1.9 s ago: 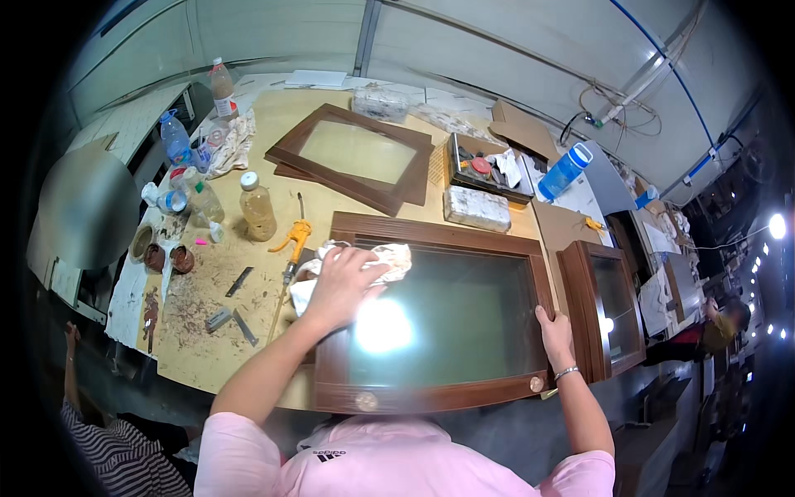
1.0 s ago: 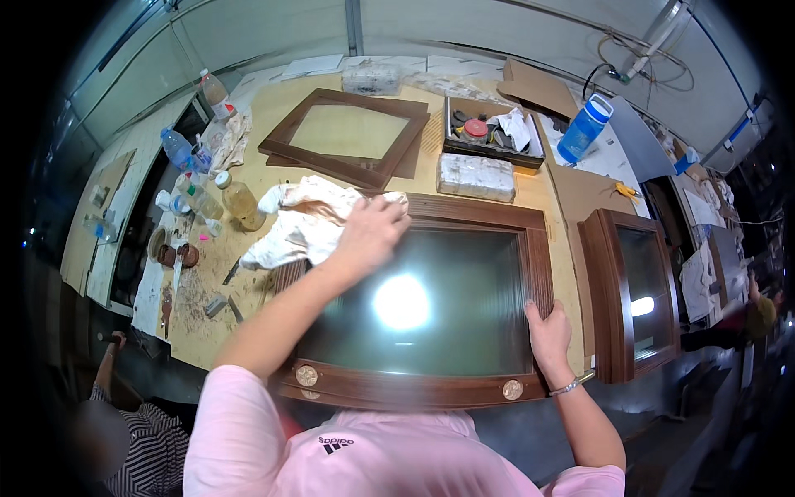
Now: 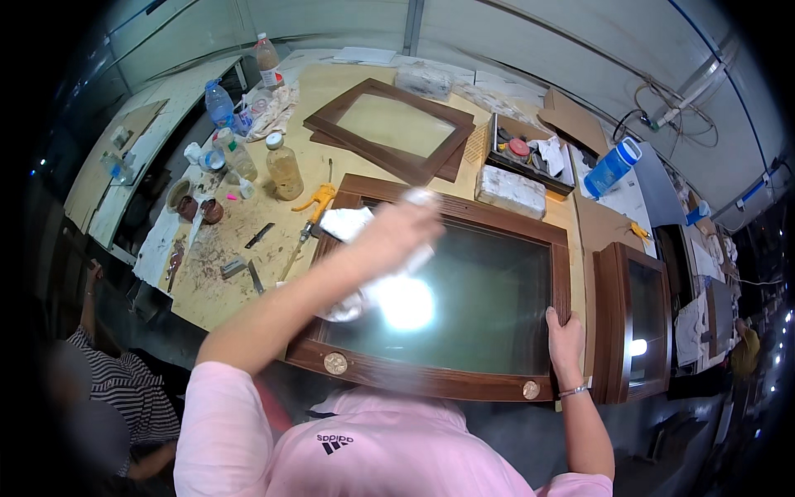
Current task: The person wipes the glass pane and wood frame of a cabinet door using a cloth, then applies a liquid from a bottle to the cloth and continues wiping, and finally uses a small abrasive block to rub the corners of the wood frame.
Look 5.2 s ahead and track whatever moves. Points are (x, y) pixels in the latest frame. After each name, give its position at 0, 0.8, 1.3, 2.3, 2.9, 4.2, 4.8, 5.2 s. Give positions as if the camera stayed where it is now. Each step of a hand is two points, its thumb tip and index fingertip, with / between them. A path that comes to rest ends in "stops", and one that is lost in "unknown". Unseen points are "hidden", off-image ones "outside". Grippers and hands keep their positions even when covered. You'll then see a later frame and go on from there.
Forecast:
stained white cloth: (366, 248) (332, 268) (322, 258) (480, 321) (606, 313) (492, 347) (367, 318) (334, 311)
wood-framed glass cabinet door: (441, 296) (450, 294) (462, 273) (475, 225) (484, 225) (495, 241) (475, 250) (452, 282)
left hand: (420, 240)/(437, 231) (315, 257)/(316, 227) (318, 246)/(323, 227) (528, 381)/(559, 389) (563, 226)/(603, 218) (533, 363)/(556, 353) (340, 231)/(345, 230) (302, 256)/(304, 251)
right hand: (550, 310)/(563, 316) (561, 310)/(569, 323) (614, 284)/(608, 297) (644, 263)/(629, 257) (622, 272)/(617, 295) (643, 265)/(626, 273) (602, 264)/(584, 270) (566, 266)/(552, 278)

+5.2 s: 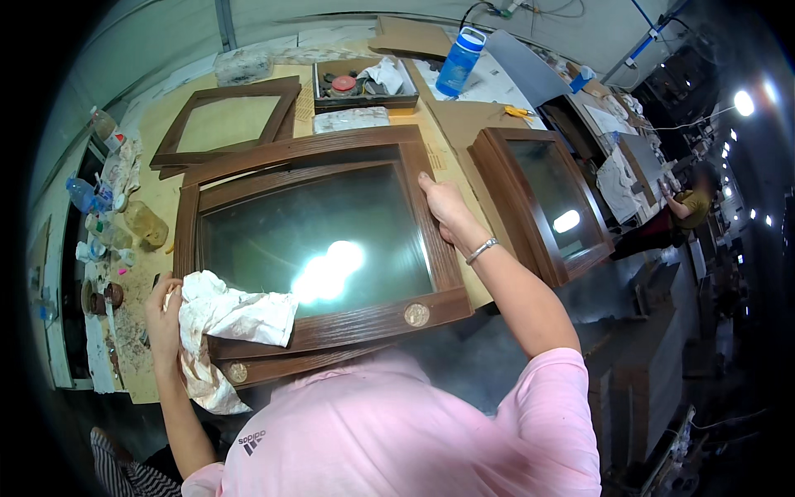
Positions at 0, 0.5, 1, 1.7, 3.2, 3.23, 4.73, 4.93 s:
stained white cloth: (226, 326) (233, 342) (237, 343) (243, 343) (201, 212) (191, 215) (222, 246) (208, 257)
wood-framed glass cabinet door: (317, 242) (317, 257) (320, 260) (318, 263) (307, 257) stops
left hand: (175, 292)/(177, 286) (178, 315)/(180, 317) (178, 313)/(180, 315) (182, 314)/(184, 317) (202, 226)/(216, 208) (184, 230)/(194, 212) (132, 268)/(142, 264) (115, 289)/(117, 281)
right hand: (421, 172)/(415, 191) (438, 236)/(456, 232) (448, 268)/(450, 259) (451, 267)/(450, 253) (430, 247)/(451, 220) (430, 246)/(450, 219) (302, 200)/(300, 174) (321, 197)/(337, 173)

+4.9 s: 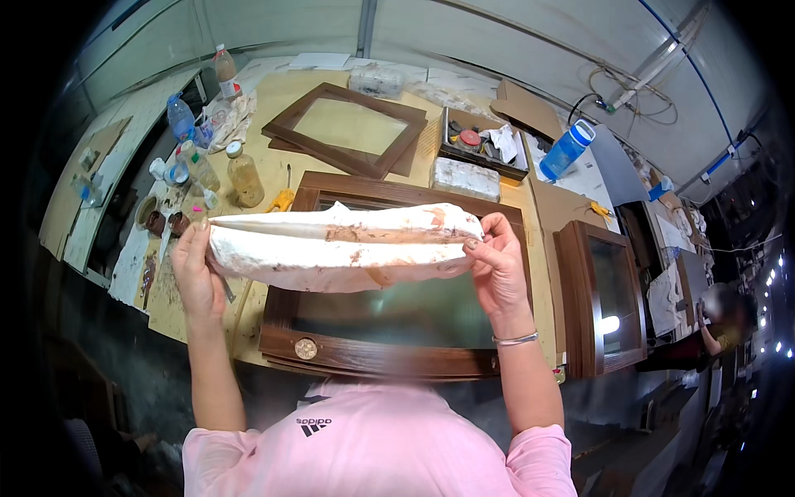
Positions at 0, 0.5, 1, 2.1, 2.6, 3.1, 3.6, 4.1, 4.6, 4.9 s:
stained white cloth: (345, 248) (369, 250) (308, 279) (357, 262) (401, 299) (400, 265) (403, 300) (345, 253) (445, 243) (425, 236)
left hand: (216, 226)/(220, 220) (304, 240)/(322, 229) (334, 319)/(346, 314) (393, 278)/(407, 267) (434, 330)/(452, 315) (438, 300)/(450, 296) (439, 351)/(459, 351) (374, 238)/(380, 225) (501, 261)/(502, 257) (485, 231)/(489, 223)
right hand: (468, 243)/(484, 228) (492, 237)/(494, 210) (511, 257)/(530, 269) (510, 262)/(527, 278) (510, 260)/(528, 275) (510, 258)/(527, 274) (513, 253)/(521, 272) (516, 256)/(524, 273) (512, 260)/(521, 274) (509, 258)/(516, 271)

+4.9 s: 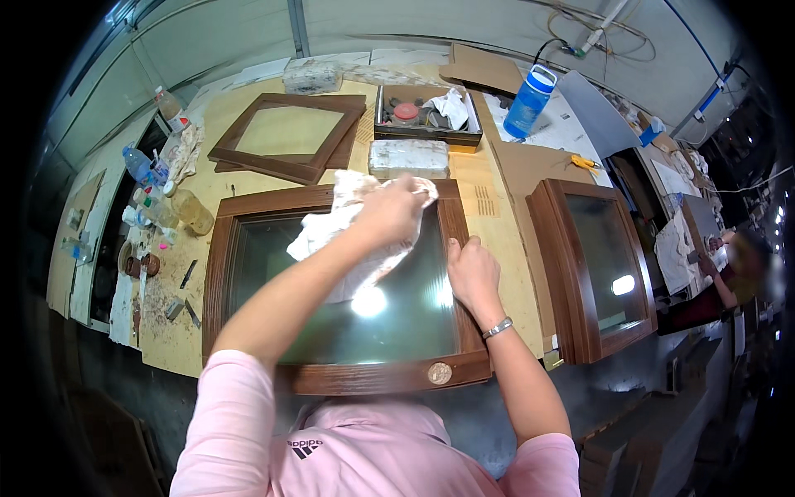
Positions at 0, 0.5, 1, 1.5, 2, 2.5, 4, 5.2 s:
stained white cloth: (360, 230) (334, 304) (352, 325) (352, 325) (352, 325) (447, 333) (524, 360) (522, 365)
thin metal scraper blade: (191, 313) (191, 313) (191, 313) (202, 314) (185, 299) (394, 213) (437, 195) (446, 196)
left hand: (417, 213)/(422, 203) (362, 343)/(390, 318) (186, 330)/(185, 324) (202, 323)/(199, 318) (194, 315)/(192, 307) (373, 222)/(386, 213) (421, 202)/(431, 195) (430, 195)/(441, 192)
right hand: (454, 239)/(469, 253) (452, 242)/(469, 252) (470, 235)/(486, 243) (483, 236)/(497, 244) (437, 256)/(453, 224) (446, 365)/(464, 339) (537, 386)/(541, 376) (530, 390)/(538, 371)

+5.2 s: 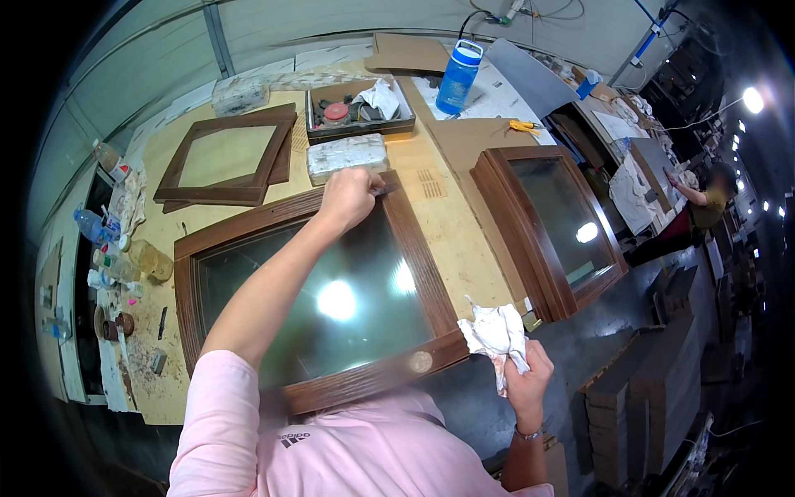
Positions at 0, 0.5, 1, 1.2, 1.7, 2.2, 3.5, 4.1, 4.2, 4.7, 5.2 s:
stained white cloth: (497, 335) (504, 332) (545, 325) (548, 326) (515, 288) (422, 265) (434, 266) (436, 265) (390, 274) (315, 330) (315, 330)
thin metal scraper blade: (384, 189) hidden hidden hidden (393, 363) (312, 382) (174, 244) (168, 361) stops
left hand: (368, 191)/(378, 186) (390, 265)/(408, 259) (415, 323)/(438, 314) (414, 364)/(437, 358) (367, 370)/(379, 362) (291, 395)/(294, 387) (171, 256)/(172, 250) (162, 361)/(160, 355) (165, 346)/(162, 336) unknown
right hand: (511, 358)/(514, 338) (518, 357)/(523, 338) (557, 351)/(560, 342) (558, 352)/(562, 344) (530, 320)/(534, 289) (437, 297)/(429, 262) (435, 303)/(429, 267) (440, 299)/(438, 267) (395, 299)/(392, 281) outside/(239, 490) unknown

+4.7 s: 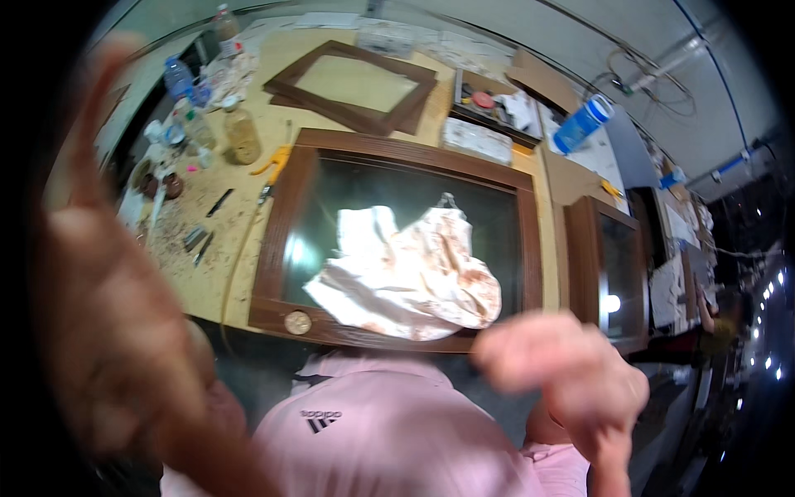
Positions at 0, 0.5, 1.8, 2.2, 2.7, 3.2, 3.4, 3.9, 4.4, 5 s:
stained white cloth: (407, 280) (407, 280) (407, 280) (386, 256) (261, 259) (248, 220) (262, 187) (276, 182) (261, 201) (239, 208)

